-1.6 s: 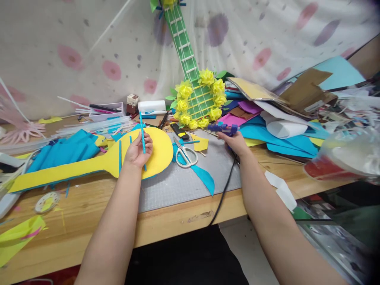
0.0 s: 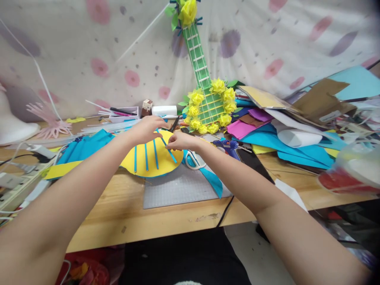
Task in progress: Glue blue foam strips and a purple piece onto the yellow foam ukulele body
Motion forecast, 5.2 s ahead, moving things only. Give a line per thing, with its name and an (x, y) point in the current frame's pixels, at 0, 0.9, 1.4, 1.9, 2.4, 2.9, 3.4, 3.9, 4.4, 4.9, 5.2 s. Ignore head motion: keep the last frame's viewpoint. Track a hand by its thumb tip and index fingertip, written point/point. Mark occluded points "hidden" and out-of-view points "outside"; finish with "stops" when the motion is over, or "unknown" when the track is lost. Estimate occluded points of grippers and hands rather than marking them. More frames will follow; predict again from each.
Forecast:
left hand: (163, 133)/(166, 127) (149, 137)/(150, 136) (150, 136)/(150, 137) (150, 137)/(150, 137) (150, 137)/(151, 137) (151, 138)/(151, 137) (150, 138)/(151, 138) (156, 135)/(159, 134) (163, 140)/(165, 134) stops
right hand: (167, 148)/(170, 151) (164, 150)/(167, 152) (164, 149)/(167, 151) (163, 150)/(166, 151) (164, 149)/(167, 151) (163, 150)/(166, 151) (164, 150)/(166, 150) (164, 151)/(167, 153) (163, 154)/(165, 146) stops

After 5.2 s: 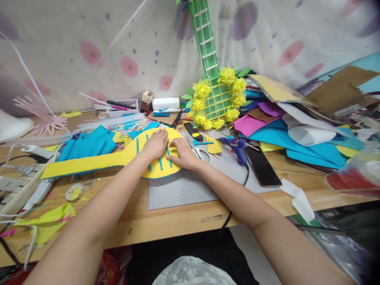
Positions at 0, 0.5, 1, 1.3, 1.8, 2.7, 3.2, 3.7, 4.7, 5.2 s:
short blue foam strip: (204, 142) (204, 142) (204, 142) (204, 142) (204, 142) (196, 134) (191, 126) (180, 143) (175, 143) (174, 141)
left hand: (167, 139)/(168, 133) (167, 139)/(168, 133) (164, 131)/(163, 123) (159, 116)/(156, 109) (177, 139)/(166, 130) (178, 140)/(169, 130) (173, 140)/(167, 131) (175, 144)/(169, 135) (149, 133)/(148, 127) (161, 136)/(162, 134)
right hand: (167, 156)/(169, 148) (167, 156)/(169, 149) (175, 144)/(177, 141) (189, 138)/(189, 139) (187, 140)/(186, 140) (200, 139)/(198, 139) (194, 135)/(196, 138) (178, 145)/(182, 148) (175, 146)/(177, 147) (175, 145)/(176, 146)

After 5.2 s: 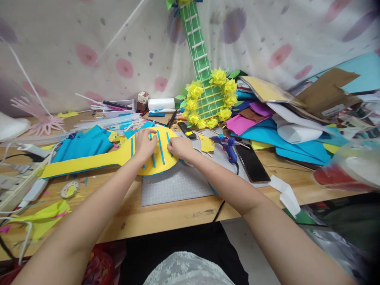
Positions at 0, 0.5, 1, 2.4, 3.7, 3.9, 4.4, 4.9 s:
blue hot glue gun: (227, 144) (227, 144) (227, 144) (228, 141) (230, 133) (244, 117) (226, 127) (205, 146)
short blue foam strip: (169, 140) (169, 140) (166, 141) (160, 134) (196, 141) (201, 142) (192, 138) (173, 141)
right hand: (169, 144)/(171, 145) (169, 146)/(172, 146) (167, 146)/(169, 146) (221, 148)/(225, 145) (228, 141)/(232, 139) (236, 125)/(239, 126) (224, 128)/(220, 133) (200, 152)/(202, 156)

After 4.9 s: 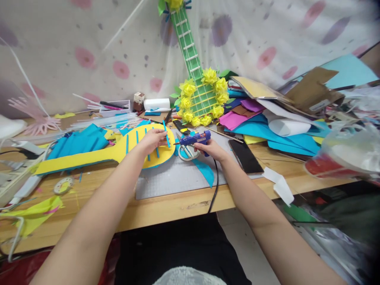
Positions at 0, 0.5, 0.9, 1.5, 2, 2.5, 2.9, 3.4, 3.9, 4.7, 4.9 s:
short blue foam strip: (167, 135) (167, 135) (167, 136) (167, 135) (168, 136) (169, 137) (171, 137) stops
left hand: (169, 133)/(168, 134) (170, 133)/(168, 135) (170, 134)/(168, 135) (170, 134)/(168, 136) (172, 134)/(169, 136) (174, 135)/(171, 137) (176, 136)/(173, 138) (176, 139)/(173, 141) stops
right hand: (193, 144)/(196, 150) (190, 146)/(194, 151) (190, 146)/(195, 151) (190, 147)/(195, 151) (189, 147)/(194, 149) (189, 146)/(194, 148) (189, 145)/(195, 147) (191, 144)/(195, 149) (190, 145)/(196, 148) (193, 141)/(196, 143) (193, 140)/(195, 142)

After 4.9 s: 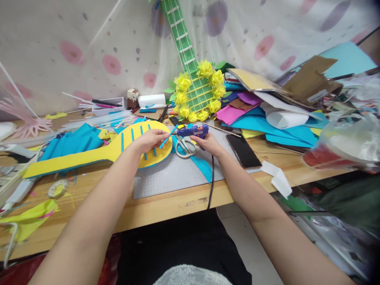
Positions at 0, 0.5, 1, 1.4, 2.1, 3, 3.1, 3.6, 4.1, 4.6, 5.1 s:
blue hot glue gun: (195, 131) (198, 129) (201, 127) (200, 127) (197, 129) (193, 134) (192, 134) (190, 137) (215, 130) stops
short blue foam strip: (169, 136) (168, 137) (169, 137) (169, 138) (169, 137) (169, 137) (169, 137) (168, 136) (162, 124) (167, 130) (169, 133)
left hand: (173, 135)/(167, 139) (173, 136)/(168, 139) (173, 137)/(167, 140) (174, 137)/(167, 140) (173, 137)/(167, 140) (173, 136)/(168, 140) (173, 136)/(167, 139) (173, 135)/(168, 139) (167, 122)/(163, 124) (161, 134)/(162, 132) (158, 135)/(162, 134)
right hand: (189, 137)/(192, 138) (192, 133)/(195, 138) (195, 130)/(199, 138) (194, 130)/(199, 138) (191, 134)/(196, 140) (187, 140)/(191, 142) (187, 141)/(190, 142) (185, 144)/(188, 146) (209, 133)/(212, 133) (199, 114)/(200, 112) (165, 134)/(166, 134)

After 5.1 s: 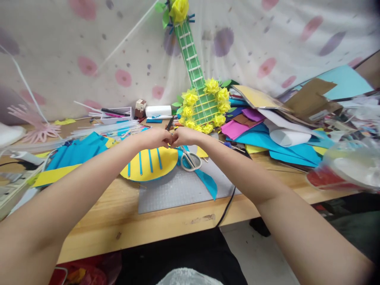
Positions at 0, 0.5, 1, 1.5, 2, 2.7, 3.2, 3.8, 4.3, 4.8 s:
short blue foam strip: (178, 147) (168, 148) (165, 149) stops
left hand: (167, 148)/(170, 148) (149, 120)/(149, 119) (157, 136)/(153, 139) (158, 135)/(155, 138) (162, 139)/(159, 141) (164, 140)/(161, 141) (159, 131)/(157, 136) (163, 150)/(161, 140) (166, 150)/(163, 140) (166, 151)/(163, 141)
right hand: (172, 148)/(174, 148) (168, 149)/(170, 152) (163, 149)/(166, 150) (163, 150)/(166, 149) (163, 150)/(165, 148) (164, 151)/(165, 148) (177, 138)/(178, 141) (177, 143)/(177, 138) (177, 143)/(176, 138) (176, 144)/(173, 140)

